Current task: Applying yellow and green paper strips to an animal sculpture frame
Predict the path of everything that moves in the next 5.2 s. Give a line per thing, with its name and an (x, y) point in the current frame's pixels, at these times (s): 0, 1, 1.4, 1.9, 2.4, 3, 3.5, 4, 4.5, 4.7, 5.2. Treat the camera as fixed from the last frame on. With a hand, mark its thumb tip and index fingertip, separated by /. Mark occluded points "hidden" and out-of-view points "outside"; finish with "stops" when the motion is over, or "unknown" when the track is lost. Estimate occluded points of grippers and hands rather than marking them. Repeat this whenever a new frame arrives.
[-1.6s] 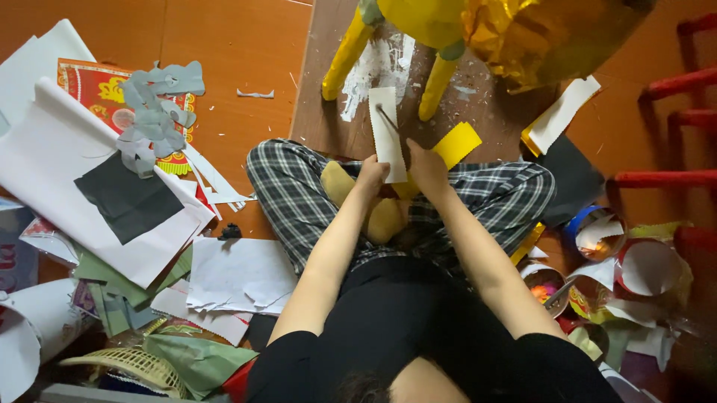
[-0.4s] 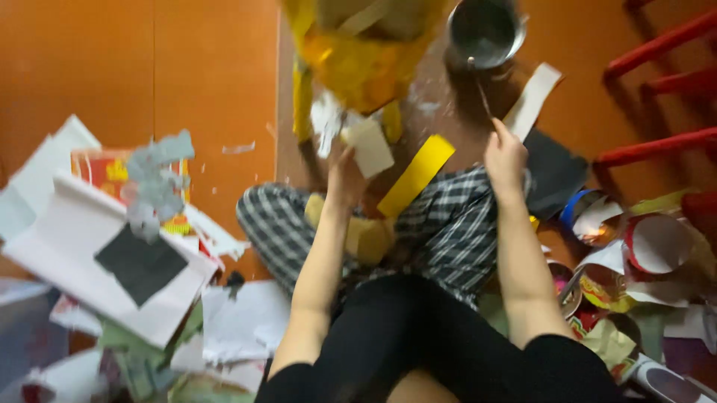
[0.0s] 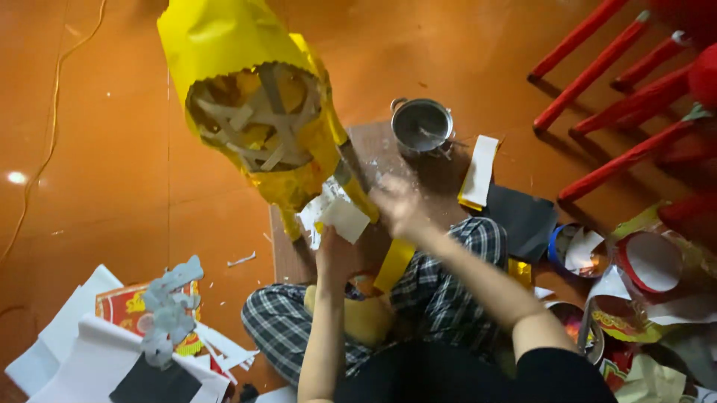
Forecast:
yellow paper strip with white back: (343, 218) (345, 212) (353, 212) (272, 17) (256, 37) (264, 41) (249, 55) (240, 59) (264, 53) (281, 63) hidden
small stack of yellow paper strips: (395, 263) (395, 263) (395, 263) (395, 263) (395, 263) (395, 263) (395, 263) (395, 263) (395, 263) (395, 263) (405, 251)
left hand: (351, 238)/(343, 234) (346, 227)/(338, 214) (308, 243)/(302, 240) outside outside/(49, 62) (110, 38)/(152, 95) (140, 37)/(190, 60) (155, 48)/(153, 15) (222, 106)/(214, 84) (241, 115)/(201, 96) (370, 267)/(371, 261)
right hand: (389, 204)/(373, 189) (361, 219)/(357, 213) (429, 183)/(417, 181) outside outside outside/(362, 37) (317, 20)/(301, 28) (293, 41)/outside (299, 61)/(282, 35) (331, 66)/(316, 57) (393, 262)/(392, 257)

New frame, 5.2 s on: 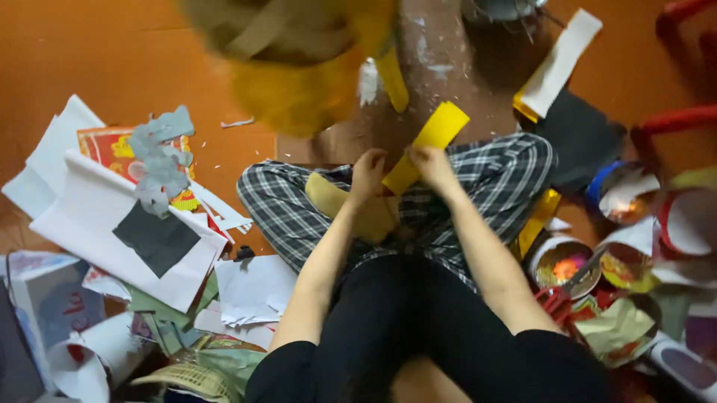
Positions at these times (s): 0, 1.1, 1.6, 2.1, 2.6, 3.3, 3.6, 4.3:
thin glue stick: outside outside outside (507, 35) (465, 123) (317, 122) (342, 172) (482, 60)
yellow paper strip with white back: hidden (464, 131) (457, 136) (443, 130) (356, 128) (354, 130) (357, 128) (307, 135)
small stack of yellow paper strips: (426, 147) (467, 131) (458, 137) (451, 135) stops
left hand: (383, 156)/(385, 150) (423, 150)/(420, 150) (419, 150)/(424, 145) (417, 144)/(414, 140) (358, 151)/(359, 147) (366, 158)/(362, 155) (361, 150)/(362, 150) (286, 142)/(300, 128)
right hand: (409, 156)/(409, 150) (424, 180)/(426, 163) (513, 41)/(518, 23) (484, 60)/(475, 61) (493, 116)/(472, 112) (373, 140)/(360, 125) (399, 188)/(383, 175) (490, 92)/(488, 72)

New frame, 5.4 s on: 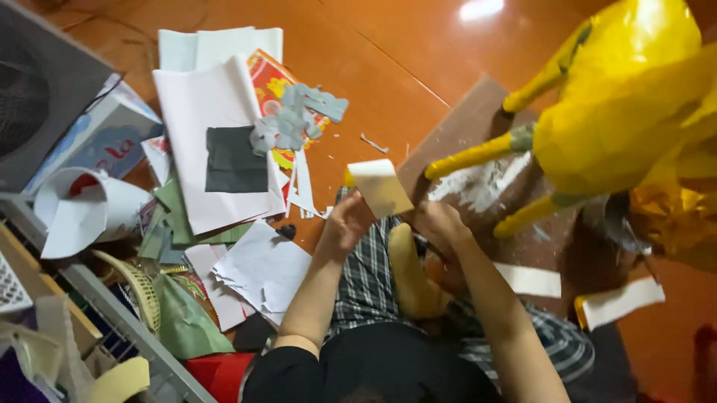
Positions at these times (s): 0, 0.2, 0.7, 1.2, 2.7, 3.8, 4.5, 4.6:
yellow paper strip with white back: (379, 186) (383, 203) (446, 223) (558, 302) outside outside outside outside
left hand: (358, 189)/(362, 184) (362, 211)/(368, 188) (415, 210)/(426, 205) (528, 299)/(552, 245) outside outside (648, 109)/outside (611, 98)/(677, 55)
right hand: (423, 214)/(425, 214) (402, 162)/(399, 123) (460, 225)/(459, 220) (590, 292)/(596, 287) outside outside outside outside

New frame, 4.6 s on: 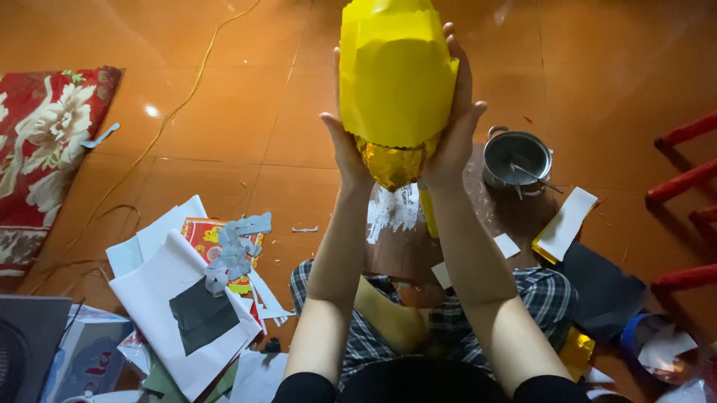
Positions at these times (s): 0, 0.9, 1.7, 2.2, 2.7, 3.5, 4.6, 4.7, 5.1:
thin glue stick: (539, 179) (539, 179) (531, 192) (502, 194) (506, 211) (520, 203) (526, 197) (520, 194) (409, 243)
yellow paper strip with white back: (397, 101) (381, 93) stops
yellow paper strip with white back: hidden hidden hidden hidden (473, 278) (469, 266) (424, 248) (403, 249) (400, 245)
left hand: (323, 120)/(350, 80) (354, 215)/(358, 205) (459, 289)/(446, 270) (458, 269)/(452, 259) (455, 275)/(456, 269) (450, 265)/(452, 263) (412, 242)/(414, 240) (398, 242)/(399, 237) (401, 251)/(397, 247)
right hand: (481, 109)/(448, 47) (441, 244)/(447, 225) (510, 204)/(521, 189) (499, 217)/(502, 208) (508, 213)/(495, 213) (519, 225)/(506, 221) (524, 220)/(513, 211) (517, 221)/(503, 213) (436, 264)/(433, 256)

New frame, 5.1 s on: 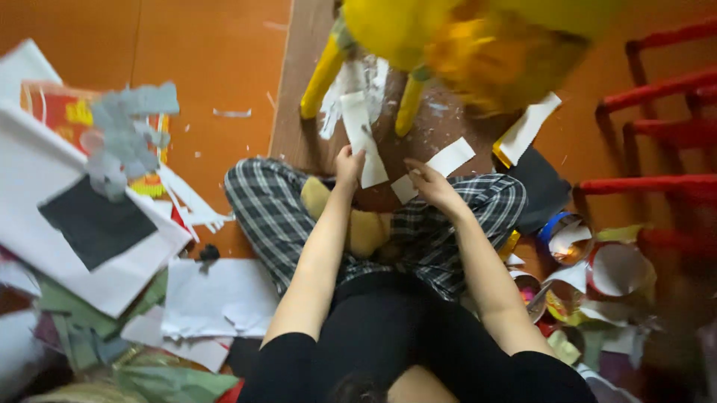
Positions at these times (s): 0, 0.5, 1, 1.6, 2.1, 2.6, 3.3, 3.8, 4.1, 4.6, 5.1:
thin glue stick: (389, 150) (353, 115) (398, 187) (411, 185) (346, 112) (358, 123) (526, 94) (601, 109) stops
yellow paper strip with white back: (363, 139) (359, 136) (357, 129) (359, 130) (356, 134) (363, 136) (388, 156) (395, 143) (387, 155) (512, 136) outside
left hand: (365, 147)/(358, 140) (364, 158)/(362, 153) (354, 148)/(360, 148) (354, 148)/(350, 148) (356, 151)/(359, 150) (370, 157)/(366, 154) (379, 157)/(378, 130) (376, 148)/(394, 143) (386, 163)/(379, 139) (373, 126)/(374, 121) outside
right hand: (413, 173)/(408, 161) (383, 144)/(375, 130) (419, 209)/(411, 200) (428, 202)/(415, 189) (366, 144)/(361, 129) (382, 151)/(375, 136) (492, 103)/(500, 87) (405, 152)/(407, 144) (410, 165)/(410, 161) (648, 160)/(628, 148) outside

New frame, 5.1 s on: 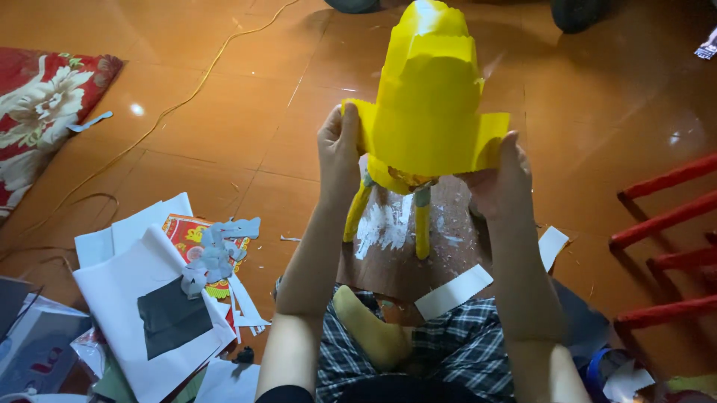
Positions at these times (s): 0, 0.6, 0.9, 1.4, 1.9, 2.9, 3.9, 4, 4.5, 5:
yellow paper strip with white back: (426, 143) (413, 144) (411, 141) (408, 143) (406, 139) (398, 141) (404, 143) (404, 142) (401, 140) (408, 137)
left hand: (349, 103)/(360, 127) (340, 91)/(361, 114) (347, 88)/(370, 110) (341, 89)/(368, 103) (356, 88)/(369, 85) (382, 107)/(378, 99) (350, 120)/(387, 118) (349, 116)/(389, 114) (335, 119)/(354, 89) (356, 112)/(368, 96)
right hand: (504, 134)/(490, 141) (463, 139)/(450, 135) (459, 132)/(444, 134) (460, 131)/(447, 131) (454, 121)/(442, 132) (434, 115)/(431, 118) (439, 141)/(451, 104) (438, 139)/(448, 104) (440, 141)/(462, 108) (446, 140)/(457, 106)

